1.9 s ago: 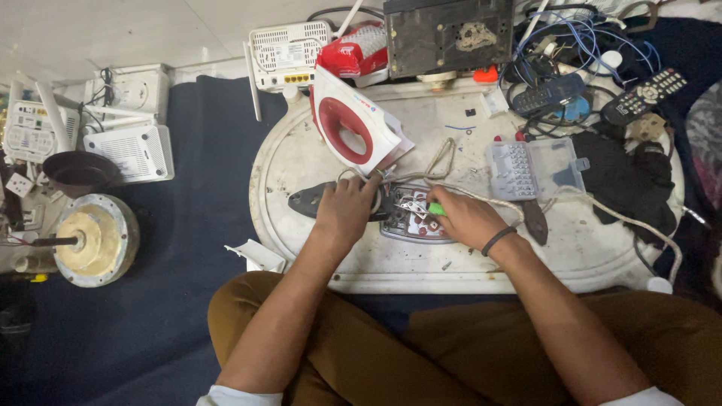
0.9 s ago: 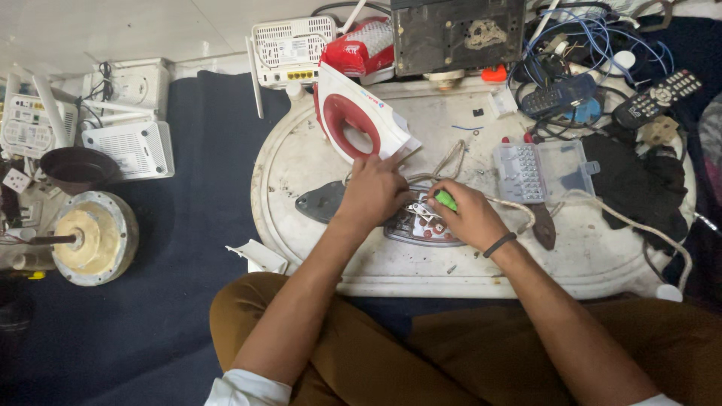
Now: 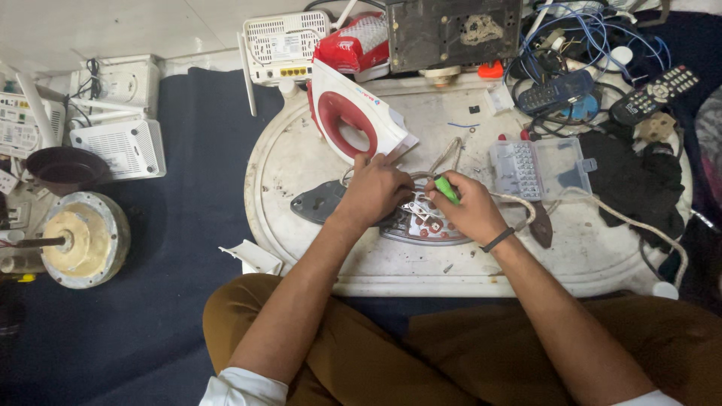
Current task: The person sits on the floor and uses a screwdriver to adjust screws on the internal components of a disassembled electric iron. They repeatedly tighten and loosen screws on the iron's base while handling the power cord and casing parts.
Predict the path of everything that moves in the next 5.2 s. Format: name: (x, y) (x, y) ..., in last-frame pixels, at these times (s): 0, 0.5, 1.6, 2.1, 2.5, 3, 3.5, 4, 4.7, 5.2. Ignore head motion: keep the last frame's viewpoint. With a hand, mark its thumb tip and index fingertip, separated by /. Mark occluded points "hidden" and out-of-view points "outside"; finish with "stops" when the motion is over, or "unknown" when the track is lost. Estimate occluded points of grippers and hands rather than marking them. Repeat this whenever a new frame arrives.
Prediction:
green-handled screwdriver: (447, 188) (449, 187) (456, 179) (449, 183) (443, 188) (422, 204) (411, 210) (406, 213) (424, 204) (426, 202)
right hand: (430, 196)/(430, 190) (433, 195)/(432, 190) (435, 183)/(435, 178) (429, 184)/(429, 178) (423, 194)/(424, 185) (410, 209)/(415, 203) (413, 215)/(409, 202) (416, 213)/(410, 205) (409, 208)/(417, 205) (412, 206)/(423, 205)

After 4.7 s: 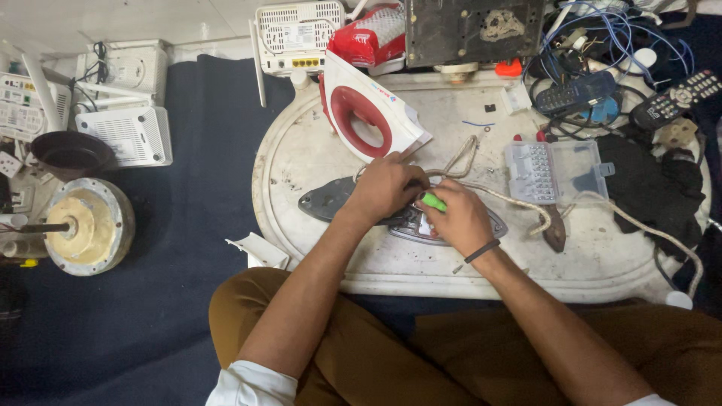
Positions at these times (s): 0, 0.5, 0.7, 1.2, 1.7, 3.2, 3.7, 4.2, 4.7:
green-handled screwdriver: (433, 202) (435, 200) (434, 203) (433, 206) (434, 206) (452, 194) (466, 181) (436, 213) (464, 191)
metal iron soleplate with thermostat: (441, 221) (438, 220) (438, 220) (439, 219) (439, 220) (449, 217) (453, 215) (439, 237) (444, 237)
dark grey iron inner cover: (334, 201) (332, 200) (332, 200) (332, 200) (332, 199) (366, 228) (372, 223) (344, 221) (315, 218)
beige braided power cord: (545, 213) (545, 213) (545, 213) (545, 213) (545, 213) (539, 210) (545, 206) (535, 216) (555, 202)
left hand: (419, 193)/(423, 185) (418, 190)/(423, 185) (417, 188)/(423, 185) (417, 189)/(424, 187) (414, 196)/(420, 191) (414, 191)/(424, 155) (390, 201)/(422, 159) (397, 204)/(426, 198) (395, 219)/(417, 212)
right hand: (418, 205)/(426, 203) (421, 203)/(432, 203) (420, 206)/(425, 203) (420, 208)/(422, 198) (423, 210)/(423, 199) (447, 202)/(443, 189) (450, 198)/(443, 199) (428, 230)/(434, 210) (456, 199)/(453, 189)

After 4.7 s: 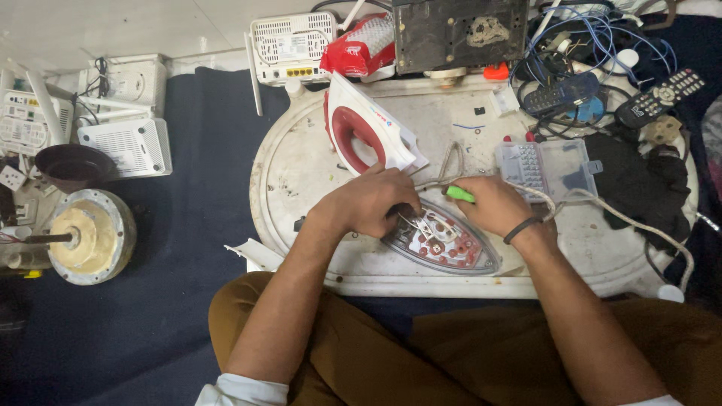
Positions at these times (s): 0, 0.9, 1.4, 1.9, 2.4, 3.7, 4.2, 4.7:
green-handled screwdriver: (459, 194) (444, 190) (447, 194) (451, 190) (458, 188) stops
metal iron soleplate with thermostat: (440, 240) (439, 238) (441, 237) (451, 219) (449, 220) (443, 221) stops
dark grey iron inner cover: (309, 224) (327, 227) (336, 228) (350, 229) (389, 238) (347, 225) (374, 238) (376, 238)
beige braided power cord: (551, 203) (530, 207) (527, 207) (533, 204) (537, 202) (522, 204) stops
left hand: (390, 223)/(413, 216) (397, 237)/(412, 206) (398, 240)/(419, 190) (429, 243)/(428, 178) (421, 200)/(431, 190) (428, 196)/(436, 187) stops
right hand: (451, 202)/(448, 192) (435, 196)/(437, 182) (435, 198)/(440, 187) (438, 197)/(444, 184) (438, 201)/(438, 191) stops

